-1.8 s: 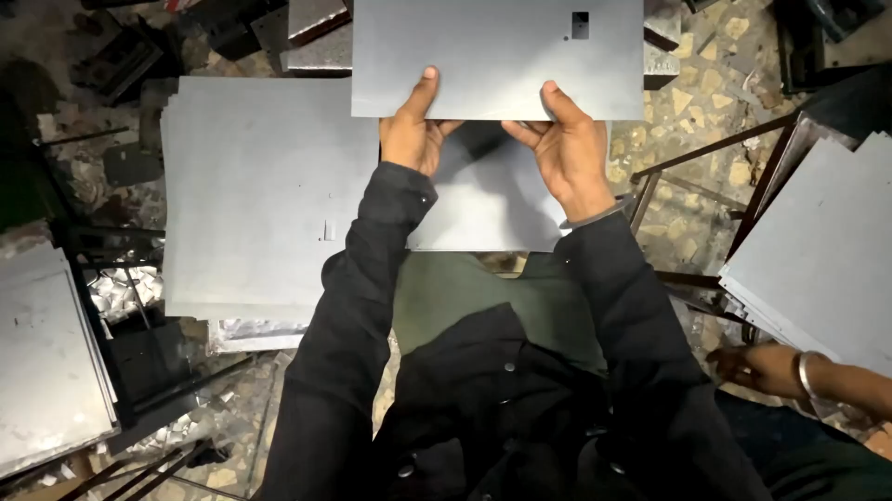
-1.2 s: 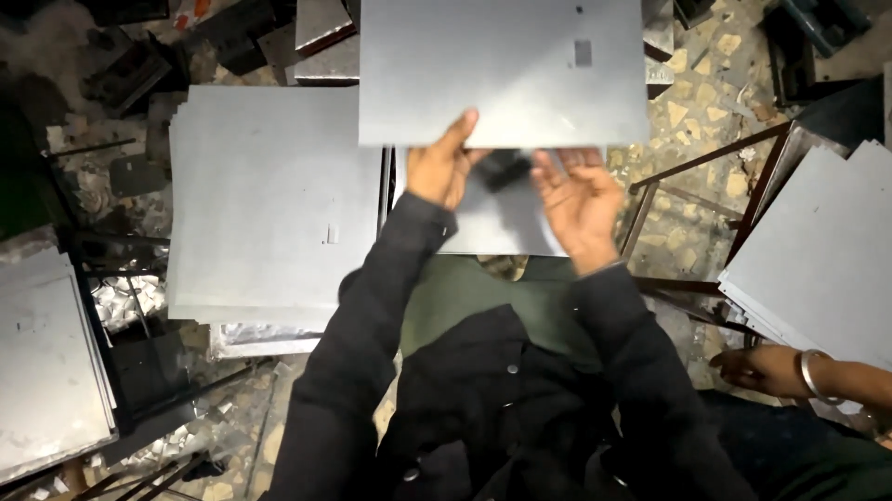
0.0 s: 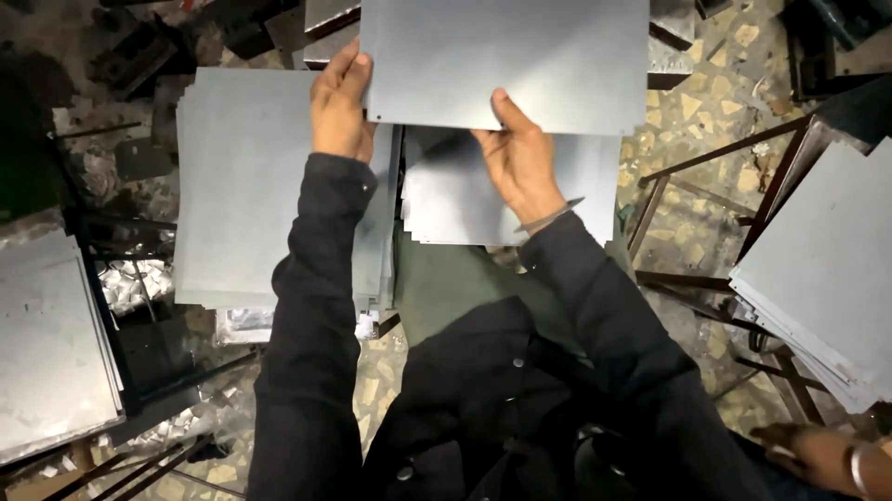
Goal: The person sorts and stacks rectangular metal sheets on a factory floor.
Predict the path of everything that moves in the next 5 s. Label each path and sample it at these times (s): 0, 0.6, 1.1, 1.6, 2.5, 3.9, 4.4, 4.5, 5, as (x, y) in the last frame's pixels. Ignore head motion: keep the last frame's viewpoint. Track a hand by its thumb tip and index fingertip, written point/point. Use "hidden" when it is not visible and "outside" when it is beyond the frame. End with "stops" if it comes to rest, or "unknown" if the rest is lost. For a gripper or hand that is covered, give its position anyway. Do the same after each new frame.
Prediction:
gray metal sheet with cutout: (505, 31) (517, 11) (515, 5) (519, 4) (522, 114) (515, 134) stops
gray metal sheet with cutout: (279, 178) (279, 178) (279, 178) (279, 178) (200, 262) outside outside outside outside
left hand: (364, 58)/(369, 35) (377, 43)/(378, 31) (377, 40)/(379, 26) (378, 39)/(383, 24) (109, 337)/(105, 335) (438, 46)/(456, 49) (447, 50)/(461, 51) stops
right hand: (502, 94)/(493, 91) (512, 73)/(505, 73) (513, 72)/(504, 73) (513, 72)/(507, 73) (538, 215)/(533, 233) (562, 71)/(547, 67) (567, 71)/(559, 65) stops

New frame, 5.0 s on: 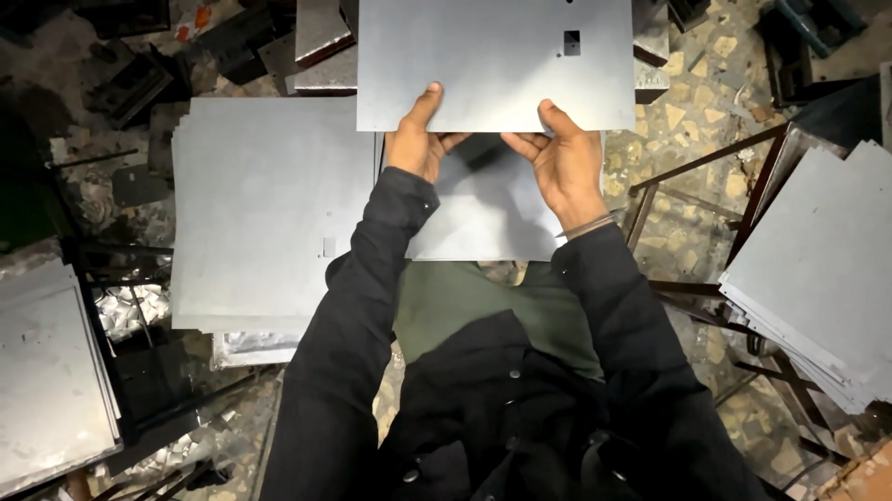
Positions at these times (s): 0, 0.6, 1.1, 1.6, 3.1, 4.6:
gray metal sheet with cutout: (495, 33) (525, 148) (453, 153) (484, 61) (492, 29) (492, 25)
left hand: (434, 86)/(446, 85) (362, 159)/(373, 165) (306, 149)/(367, 139) (361, 174)/(358, 137) (368, 99)/(377, 107) (370, 104)/(380, 108)
right hand: (547, 102)/(539, 95) (665, 171)/(618, 151) (563, 218)/(547, 191) (549, 129)/(532, 117) (560, 87)/(541, 89) (562, 90)/(541, 89)

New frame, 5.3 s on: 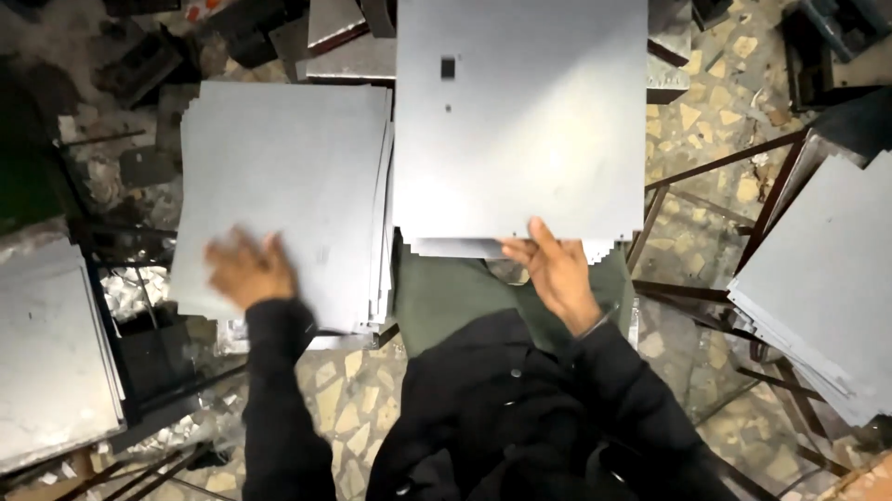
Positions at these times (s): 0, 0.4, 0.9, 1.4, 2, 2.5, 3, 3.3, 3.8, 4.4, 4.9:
gray metal sheet with cutout: (520, 109) (514, 153) stops
gray metal sheet with cutout: (283, 195) (218, 259) (466, 102) (501, 26) (516, 6) (515, 16) (472, 163) (511, 94) (494, 37) (511, 18) (514, 20)
left hand: (274, 235)/(232, 227) (132, 320)/(143, 333) (383, 208)/(386, 201) (453, 99)/(446, 78) (468, 95)/(453, 77) (478, 97)/(465, 77) (323, 91)/(369, 75) (313, 118)/(393, 103) (370, 92)/(374, 76) (366, 82)/(389, 95) (372, 90)/(394, 99)
right hand: (538, 224)/(538, 250) (541, 244)/(520, 268) (481, 269)/(473, 242) (555, 91)/(535, 87) (567, 84)/(550, 81) (556, 156)/(558, 128) (625, 191)/(604, 169) (572, 184)/(571, 151) (533, 105)/(526, 97) (553, 78)/(544, 76) (556, 82)/(542, 82)

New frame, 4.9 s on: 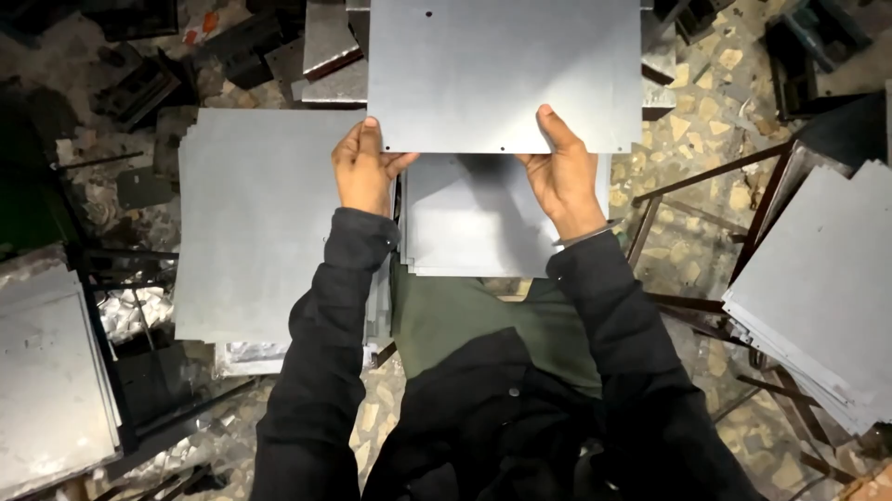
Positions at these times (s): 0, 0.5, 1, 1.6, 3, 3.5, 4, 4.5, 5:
gray metal sheet with cutout: (505, 49) (508, 62) (510, 167) (510, 184) stops
gray metal sheet with cutout: (283, 220) (283, 220) (221, 312) (467, 142) (505, 69) (511, 63) (507, 58) (568, 142) (507, 104)
left hand: (369, 118)/(391, 126) (342, 170)/(322, 151) (128, 388)/(153, 410) (393, 228)/(396, 204) (419, 106)/(434, 102) (420, 100)/(437, 101) (418, 106)/(440, 104) (375, 145)/(406, 129) (382, 130)/(393, 105)
right hand: (548, 107)/(534, 106) (530, 149)/(522, 167) (540, 258)/(514, 277) (527, 244)/(503, 227) (554, 112)/(534, 114) (555, 112)/(535, 116) (554, 114)/(536, 112) (679, 181)/(634, 159) (555, 184)/(548, 176)

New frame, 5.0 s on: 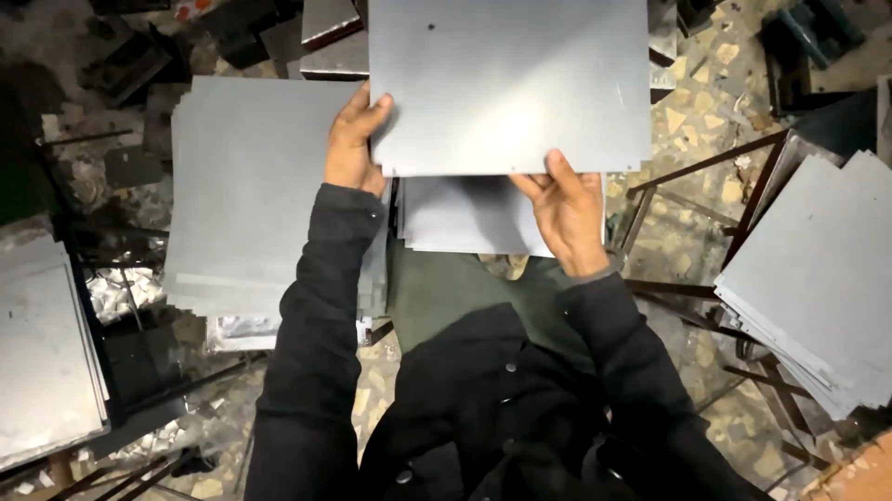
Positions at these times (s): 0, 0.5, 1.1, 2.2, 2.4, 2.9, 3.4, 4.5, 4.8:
gray metal sheet with cutout: (510, 63) (503, 26) (509, 16) (514, 64) (509, 140) (509, 163) stops
gray metal sheet with cutout: (273, 178) (273, 178) (273, 178) (273, 178) (273, 178) (163, 203) (484, 61) (504, 12) (508, 14)
left hand: (382, 94)/(393, 72) (384, 63)/(392, 51) (386, 62)/(393, 50) (247, 121)/(217, 109) (181, 291)/(166, 282) (70, 330)/(37, 318) (370, 131)/(359, 103) (378, 85)/(384, 88) (383, 88)/(391, 90)
right hand: (554, 154)/(546, 146) (543, 95)/(535, 97) (549, 94)/(542, 94) (531, 162)/(504, 179) (538, 215)/(505, 252) (512, 220)/(484, 240) (526, 140)/(505, 131) (547, 75)/(530, 80) (552, 81)/(540, 81)

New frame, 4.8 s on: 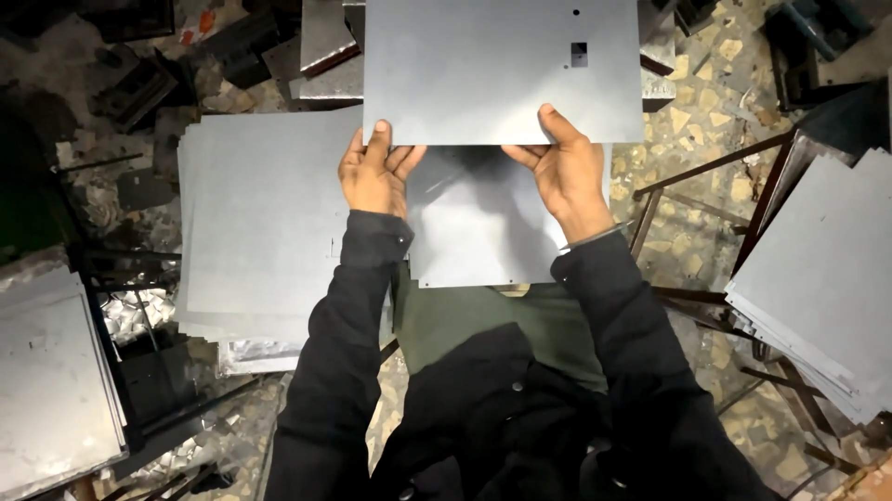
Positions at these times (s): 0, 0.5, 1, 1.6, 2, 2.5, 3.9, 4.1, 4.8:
left hand: (380, 123)/(388, 122) (381, 125)/(389, 126) (381, 125)/(388, 124) (377, 122)/(394, 119) (378, 123)/(396, 119) (470, 123)/(473, 113) (389, 99)/(391, 81) stops
right hand: (548, 107)/(536, 107) (550, 107)/(533, 110) (550, 107)/(533, 110) (551, 104)/(532, 107) (551, 106)/(533, 107) (577, 193)/(583, 158) (529, 107)/(513, 109) (536, 103)/(519, 106) (537, 104)/(520, 106)

